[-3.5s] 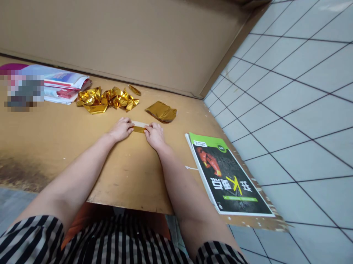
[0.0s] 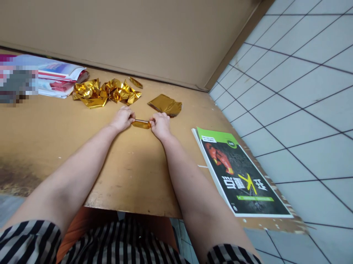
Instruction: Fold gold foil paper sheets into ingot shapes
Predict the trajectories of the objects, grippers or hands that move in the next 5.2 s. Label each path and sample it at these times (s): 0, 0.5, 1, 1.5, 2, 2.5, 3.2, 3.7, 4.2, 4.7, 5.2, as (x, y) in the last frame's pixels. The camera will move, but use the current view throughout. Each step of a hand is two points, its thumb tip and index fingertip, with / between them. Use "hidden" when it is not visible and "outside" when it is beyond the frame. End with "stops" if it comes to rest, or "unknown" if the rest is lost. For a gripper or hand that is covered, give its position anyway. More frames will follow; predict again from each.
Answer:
left hand: (133, 120)/(133, 121) (131, 121)/(133, 123) (141, 129)/(141, 127) (145, 130)/(148, 131) (143, 128)/(146, 130) (146, 129)/(145, 128) (144, 129)/(148, 126) (134, 127)/(134, 128) (135, 126)/(136, 127) (135, 125)/(138, 126) (139, 128)/(145, 123)
right hand: (150, 122)/(147, 123) (152, 124)/(147, 126) (152, 129)/(144, 128) (152, 129)/(145, 129) (151, 129)/(145, 128) (149, 127)/(145, 126) (138, 123)/(139, 119) (135, 127)/(140, 120) (135, 126)/(140, 120) (131, 128)/(136, 119) (137, 130)/(144, 121)

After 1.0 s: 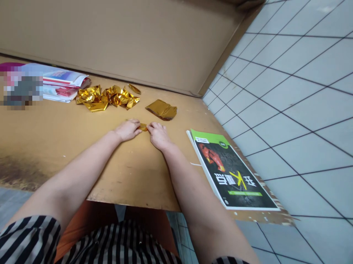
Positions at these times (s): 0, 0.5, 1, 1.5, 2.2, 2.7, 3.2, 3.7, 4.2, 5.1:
left hand: (140, 130)/(140, 129) (144, 132)/(147, 133) (142, 130)/(144, 131) (145, 131)/(144, 130) (143, 131)/(146, 128) (133, 129)/(134, 130) (134, 128)/(135, 129) (134, 127)/(137, 128) (138, 130)/(144, 126) (133, 128)/(139, 127)
right hand: (150, 131)/(143, 130) (150, 130)/(144, 131) (149, 131)/(144, 130) (148, 129)/(144, 128) (137, 125)/(138, 121) (134, 129)/(139, 123) (134, 128)/(139, 122) (131, 129)/(135, 122) (136, 131)/(142, 123) (129, 130)/(134, 122)

